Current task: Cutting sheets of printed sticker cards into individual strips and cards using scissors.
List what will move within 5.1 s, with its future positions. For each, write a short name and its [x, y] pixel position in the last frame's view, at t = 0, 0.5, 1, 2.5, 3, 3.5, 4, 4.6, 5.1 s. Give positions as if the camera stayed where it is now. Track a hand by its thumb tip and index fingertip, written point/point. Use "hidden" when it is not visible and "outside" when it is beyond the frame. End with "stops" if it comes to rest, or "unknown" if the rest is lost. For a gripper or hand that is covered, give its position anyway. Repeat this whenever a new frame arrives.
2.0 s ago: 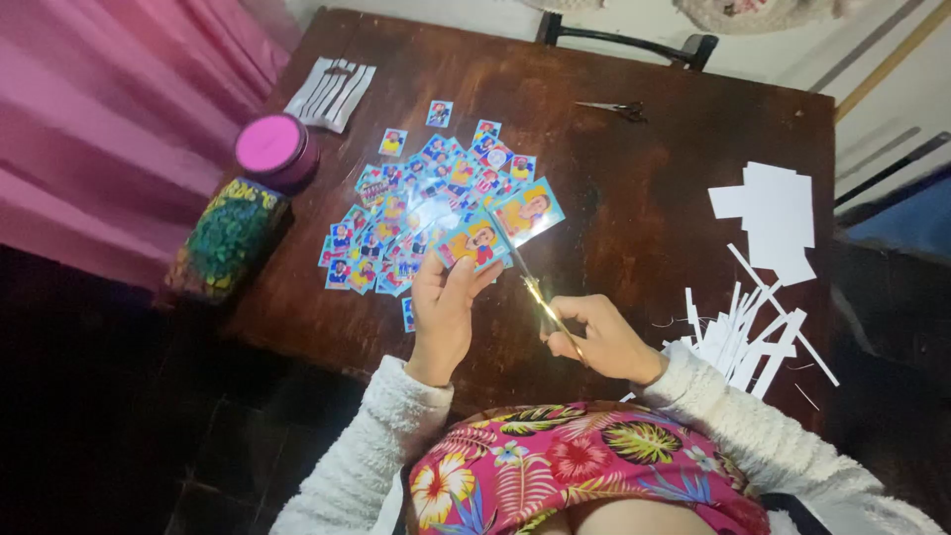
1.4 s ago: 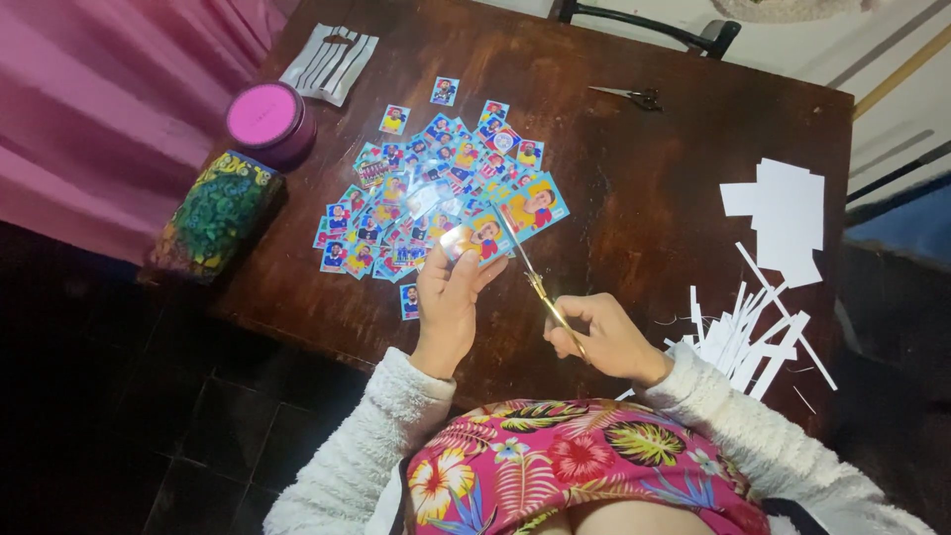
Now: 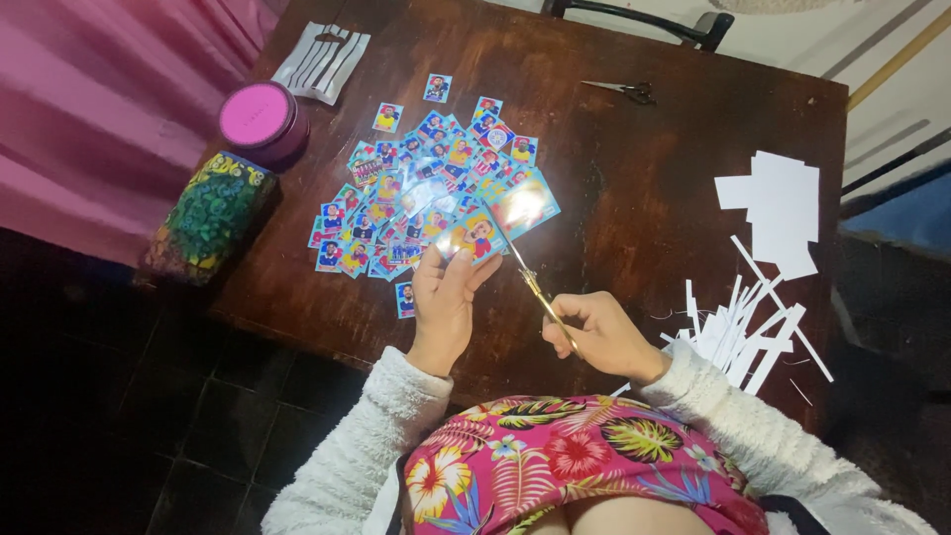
gold-handled scissors: [530, 281] [525, 282] [498, 267] [507, 209] [636, 228] [633, 233] [599, 199] stops
pile of colorful sticker cards: [416, 192] [416, 192] [416, 192] [416, 192] [416, 192] [416, 192] [429, 203] [420, 201] [414, 212]
yellow-shirt player sticker card: [473, 238] [468, 238] [452, 240] [366, 220] [397, 184] hidden hidden hidden hidden
left hand: [462, 251]/[469, 227] [459, 252]/[464, 232] [443, 253]/[450, 234] [364, 235]/[372, 238] [389, 214]/[389, 209] [394, 266]/[368, 244] [409, 283]/[368, 234] [455, 274]/[438, 222] [413, 258]/[390, 211]
right hand: [545, 329]/[556, 341] [540, 330]/[554, 341] [523, 324]/[538, 333] [519, 273]/[533, 267] [634, 283]/[653, 291] [638, 286]/[654, 288] [504, 251]/[505, 197] [481, 242]/[475, 191] [479, 195]/[483, 144]

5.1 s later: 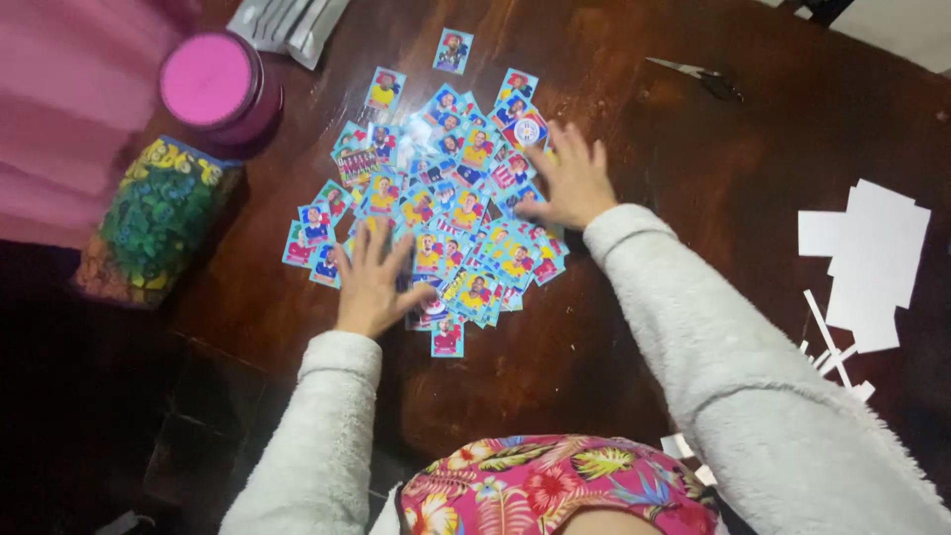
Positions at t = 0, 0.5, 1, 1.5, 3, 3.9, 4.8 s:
pile of colorful sticker cards: [435, 208] [428, 207] [427, 219] [425, 228] [448, 218] [440, 226] [431, 241]
left hand: [434, 292]/[409, 233] [437, 288]/[408, 233] [442, 291]/[414, 237] [447, 286]/[421, 235] [416, 263]/[387, 228] [430, 305]/[415, 257] [498, 334]/[485, 273]
right hand: [517, 214]/[528, 147] [471, 157]/[482, 102] [430, 121]/[436, 64] [408, 195]/[404, 144] [528, 297]/[547, 237] [517, 330]/[511, 270] [523, 319]/[519, 248]

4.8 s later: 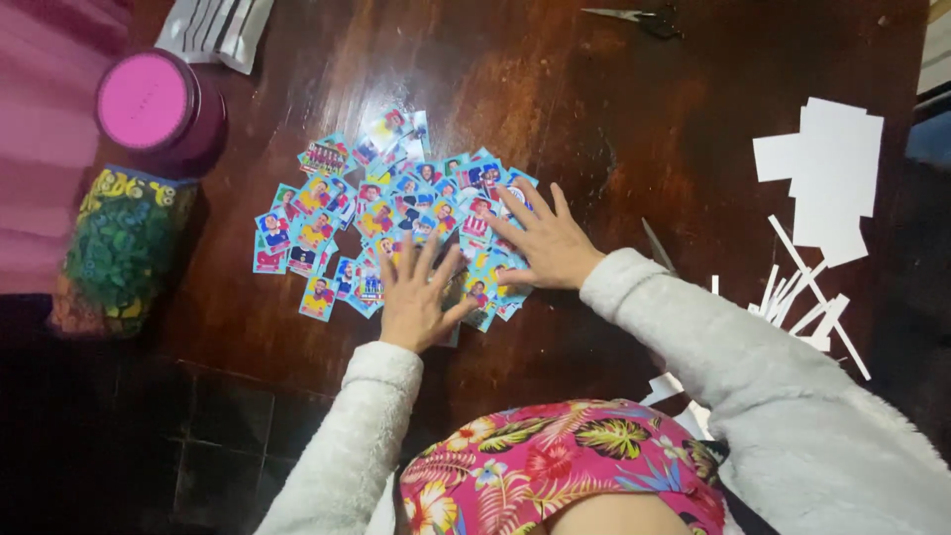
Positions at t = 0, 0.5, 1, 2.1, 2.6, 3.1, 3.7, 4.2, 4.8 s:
gold-handled scissors: [660, 251] [660, 251] [660, 251] [660, 251] [675, 280] [587, 282] [578, 286] stops
pile of white paper strips: [788, 309] [788, 309] [788, 309] [788, 309] [760, 382] [715, 367] [730, 354] [730, 351] [718, 369]
pile of colorful sticker cards: [398, 223] [408, 213] [389, 240] stops
left hand: [476, 304]/[455, 246] [502, 329]/[502, 269] [502, 329]/[494, 270] [533, 286]/[502, 234] [665, 314]/[702, 294] [595, 332]/[619, 310] [711, 411]/[709, 360] [713, 444]/[728, 381] [709, 403]/[731, 347]
right hand: [499, 285]/[484, 216] [559, 170]/[570, 120] [623, 60]/[665, 15] [807, 334]/[866, 307] [739, 419]/[799, 393] [724, 478]/[769, 435] [726, 398]/[777, 361] [729, 421]/[777, 378] [728, 411]/[769, 363]

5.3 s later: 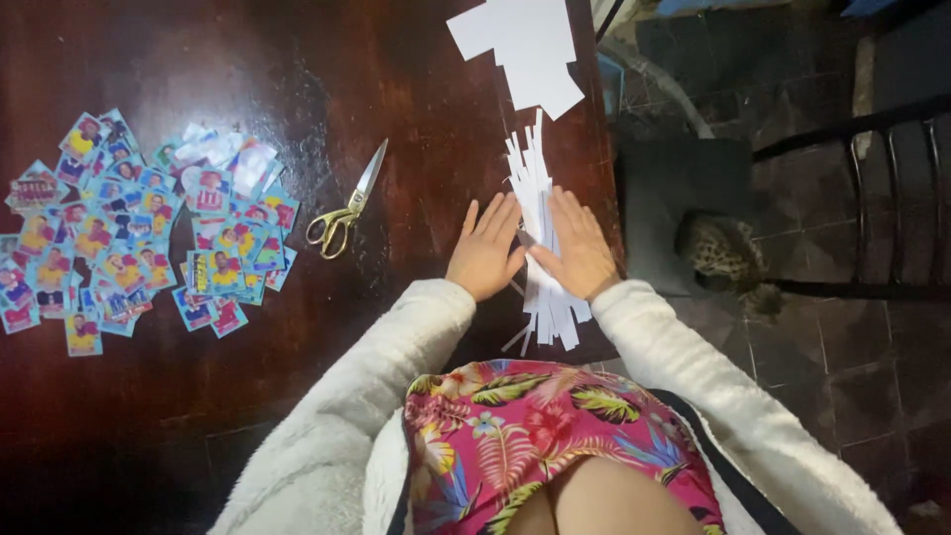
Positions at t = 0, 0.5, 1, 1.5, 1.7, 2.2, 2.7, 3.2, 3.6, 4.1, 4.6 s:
stack of white paper sheets: [525, 43] [525, 43] [525, 43] [531, 9] [533, 4] [582, 15] [373, 2] [325, 65] [319, 77] [359, 81] [368, 93]
pile of white paper strips: [541, 235] [537, 215] [549, 216] [561, 253] stops
left hand: [522, 252]/[515, 205] [501, 285]/[510, 240] [426, 263]/[416, 223] [436, 290]/[422, 243] [431, 288]/[417, 240] [416, 284]/[406, 237] [380, 205]/[367, 181] [346, 119]/[320, 66] [341, 118]/[332, 76] [350, 117]/[333, 79] [351, 118]/[334, 89]
right hand: [534, 252]/[553, 195] [538, 303]/[569, 239] [549, 298]/[571, 230] [509, 54]/[587, 0] [522, 53]/outside [603, 36]/outside [416, 35]/outside [373, 95]/[330, 13] [347, 81]/[331, 70] [481, 73]/[485, 54] [445, 107]/[446, 92]

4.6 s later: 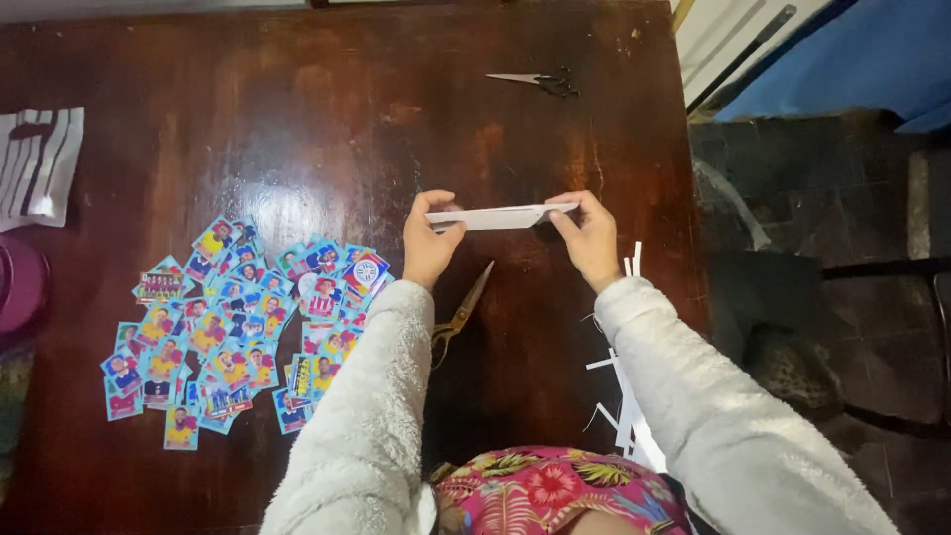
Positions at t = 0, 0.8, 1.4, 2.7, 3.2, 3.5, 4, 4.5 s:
small black-handled scissors: [536, 80] [536, 80] [536, 80] [536, 80] [536, 80] [551, 80] [579, 53] [581, 48]
stack of white paper sheets: [502, 217] [501, 217] [500, 223] [628, 150] [627, 158] [637, 134] stops
left hand: [461, 223]/[448, 198] [457, 224]/[451, 201] [460, 224]/[452, 208] [459, 405]/[460, 381] [460, 406]/[461, 382] [469, 413]/[467, 386] [472, 413]/[467, 390] [476, 390]/[471, 364]
right hand: [553, 214]/[555, 202] [532, 239]/[553, 218] [504, 222]/[495, 203] [632, 153]/[669, 137] [635, 154]/[667, 134] [566, 112]/[572, 96] [581, 48]/[582, 54] [484, 219]/[473, 201]

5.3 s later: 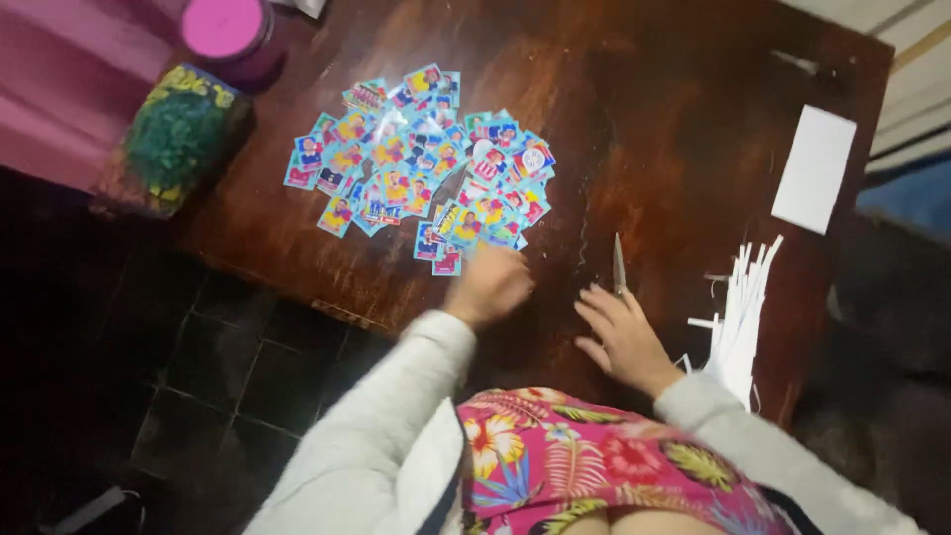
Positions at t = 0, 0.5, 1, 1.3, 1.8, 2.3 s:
gold-handled scissors: [620, 290] [639, 268] stops
pile of colorful sticker cards: [421, 166] [451, 161] [445, 164] stops
left hand: [530, 286]/[523, 274] [443, 230]/[437, 187] [443, 213]/[438, 175] [438, 154]/[429, 117] [447, 138]/[426, 103] [371, 201]/[361, 170]
right hand: [579, 345]/[579, 305] [482, 266]/[489, 219] [487, 214]/[506, 169] [492, 181]/[513, 140] [487, 197]/[508, 158] [499, 248]/[519, 206]

